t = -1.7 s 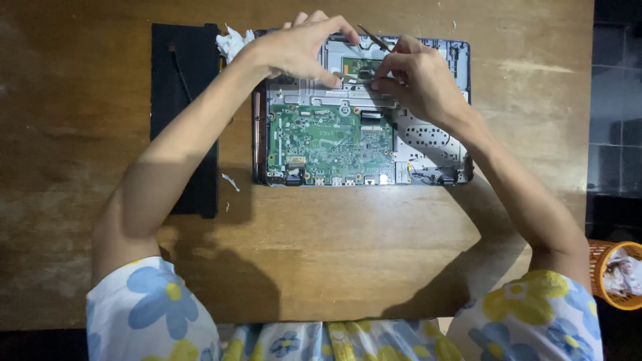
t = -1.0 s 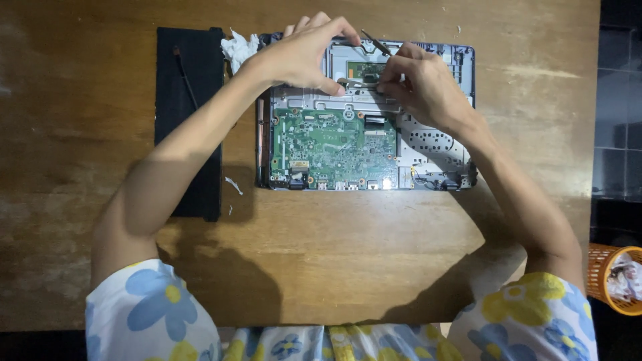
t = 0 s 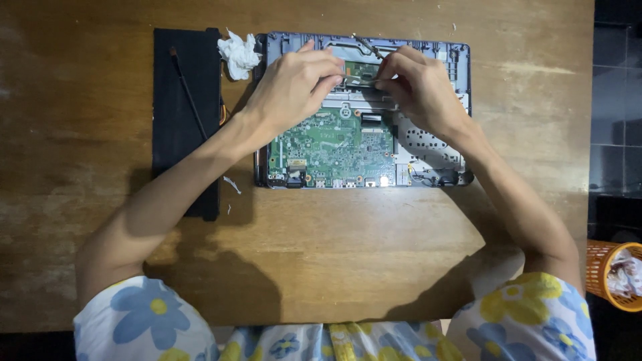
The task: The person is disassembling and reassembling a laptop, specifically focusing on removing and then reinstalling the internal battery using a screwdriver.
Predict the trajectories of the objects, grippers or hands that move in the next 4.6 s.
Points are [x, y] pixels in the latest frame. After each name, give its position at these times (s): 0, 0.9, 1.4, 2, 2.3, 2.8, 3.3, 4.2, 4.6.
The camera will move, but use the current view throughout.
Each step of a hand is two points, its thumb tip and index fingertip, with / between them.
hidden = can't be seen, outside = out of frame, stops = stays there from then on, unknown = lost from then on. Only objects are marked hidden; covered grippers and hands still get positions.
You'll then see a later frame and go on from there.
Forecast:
red-handled screwdriver: [378, 54] [392, 36] [377, 87] [363, 83] [360, 80] [352, 70] [348, 64] [347, 62] [350, 59]
left hand: [338, 78]/[345, 75] [336, 80]/[339, 75] [333, 84]/[344, 74] [334, 91]/[343, 67] [326, 90]/[342, 61] [328, 88]/[343, 60] [337, 84]/[339, 56] [338, 90]/[341, 60] [335, 90]/[343, 57]
right hand: [384, 81]/[385, 83] [392, 72]/[386, 67] [383, 94]/[378, 83] [370, 79]/[368, 85] [369, 77]/[374, 85] [352, 66]/[352, 69] [357, 60]/[366, 68] [346, 62]/[363, 63] [362, 44]/[355, 56]

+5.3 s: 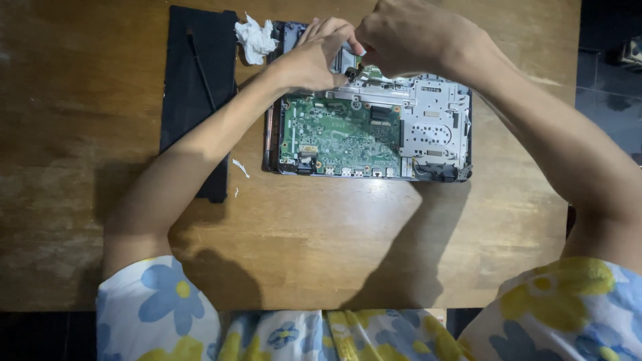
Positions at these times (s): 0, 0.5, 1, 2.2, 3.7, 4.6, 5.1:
red-handled screwdriver: [362, 63] [366, 65] [373, 66] [362, 70] [440, 67] [415, 74] [278, 89]
left hand: [342, 82]/[357, 55] [346, 82]/[354, 55] [341, 83]/[358, 58] [341, 86]/[356, 55] [353, 66]/[353, 64] [369, 115]/[362, 85] [387, 138]/[362, 88]
right hand: [364, 52]/[379, 54] [377, 34]/[372, 45] [379, 75]/[380, 58] [363, 61]/[384, 51] [443, 70]/[450, 79] [416, 83]/[418, 84] [284, 93]/[277, 83]

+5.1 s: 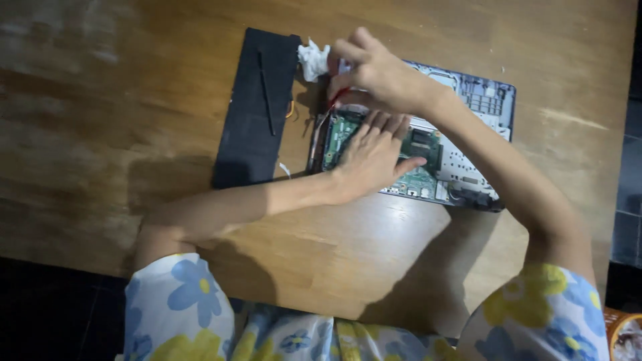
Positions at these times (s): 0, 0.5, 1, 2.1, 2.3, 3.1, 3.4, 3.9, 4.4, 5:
red-handled screwdriver: [332, 103] [306, 115] stops
thin black brush: [266, 90] [270, 90] hidden [368, 74] [370, 73] [378, 55] [373, 53] [380, 50] [379, 51] [371, 45]
left hand: [426, 159]/[406, 112] [419, 161]/[403, 125] [418, 158]/[409, 114] [418, 149]/[411, 137] [430, 153]/[423, 130] [418, 143]/[422, 123] [422, 143]/[421, 124] [419, 142]/[422, 123] [419, 142]/[421, 123] [424, 143]/[420, 123]
right hand: [337, 108]/[332, 98] [287, 85]/[281, 83] [317, 50]/[293, 36] [365, 72]/[362, 76] [365, 70]/[361, 76] [373, 50]/[370, 57] [369, 51]/[371, 53] [371, 49]/[370, 55] [372, 48]/[367, 55] [365, 43]/[364, 47]

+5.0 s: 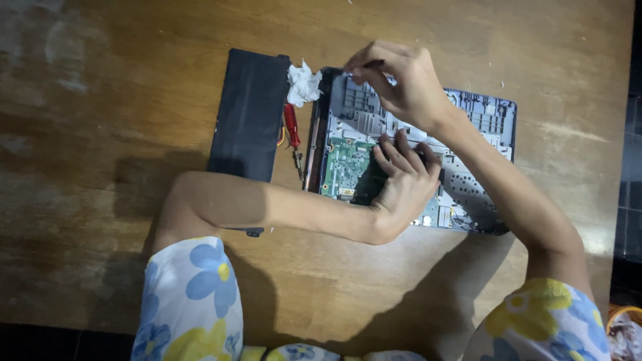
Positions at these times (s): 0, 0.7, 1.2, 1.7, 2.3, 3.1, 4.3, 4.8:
thin black brush: [361, 67] [362, 61] [378, 39] [364, 70] [373, 89] [375, 92] [353, 99] [350, 114]
left hand: [422, 166]/[417, 145] [434, 171]/[418, 145] [432, 169]/[418, 144] [414, 166]/[418, 144] [419, 169]/[418, 145] [413, 166]/[418, 147] [412, 169]/[418, 148] [422, 180]/[406, 181]
right hand: [355, 69]/[353, 73] [357, 59]/[357, 65] [372, 35]/[371, 39] [358, 69]/[362, 72] [364, 92]/[366, 92] [371, 88]/[372, 92] [353, 98]/[350, 99] [335, 124]/[346, 129]

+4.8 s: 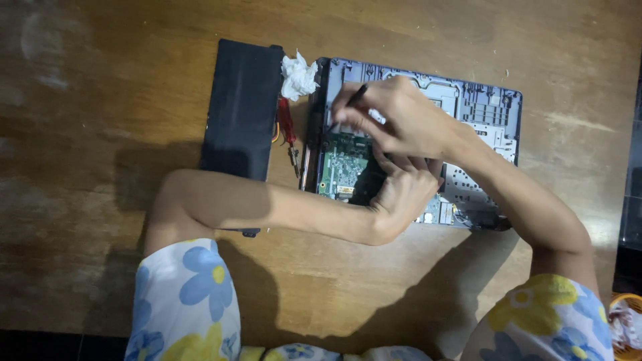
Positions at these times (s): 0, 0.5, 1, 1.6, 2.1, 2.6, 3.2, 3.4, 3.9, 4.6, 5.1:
thin black brush: [347, 107] [366, 104] [395, 112] [410, 100] [428, 81] [439, 93] [469, 122] [490, 118] [523, 112] [528, 114] [524, 105]
left hand: [422, 173]/[406, 174] [435, 168]/[421, 144] [434, 181]/[416, 166] [443, 178]/[427, 143] [435, 180]/[427, 138] [437, 176]/[430, 135] [427, 192]/[448, 182] [426, 190]/[447, 181] [458, 208]/[468, 157] [453, 207]/[468, 160] [451, 205]/[467, 160]
right hand: [331, 118]/[342, 123] [363, 106]/[362, 110] [393, 110]/[388, 119] [404, 98]/[397, 108] [421, 79]/[424, 85] [434, 88]/[436, 96] [467, 121]/[465, 129] [486, 119]/[479, 120] [516, 116]/[509, 116] [519, 112]/[520, 118] [517, 106]/[511, 110]

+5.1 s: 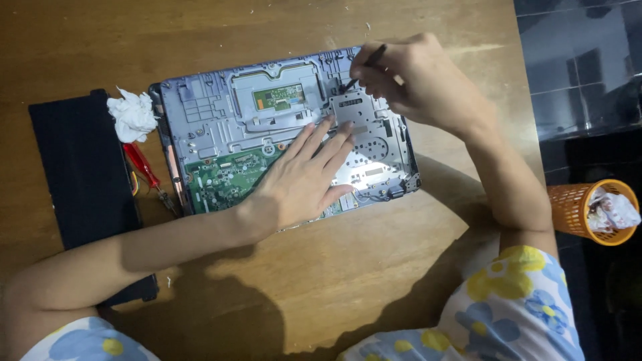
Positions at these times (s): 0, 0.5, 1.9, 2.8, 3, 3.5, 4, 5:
thin black brush: [363, 68] [363, 72] [407, 20] [411, 25] [413, 12] [392, 22] [380, 38] [374, 35]
right hand: [356, 72]/[354, 77] [355, 80]/[351, 78] outside/[412, 18] [405, 22]/[404, 31] [414, 8]/[409, 21] [384, 21]/[384, 29] [375, 38]/[370, 53] [371, 34]/[365, 44]

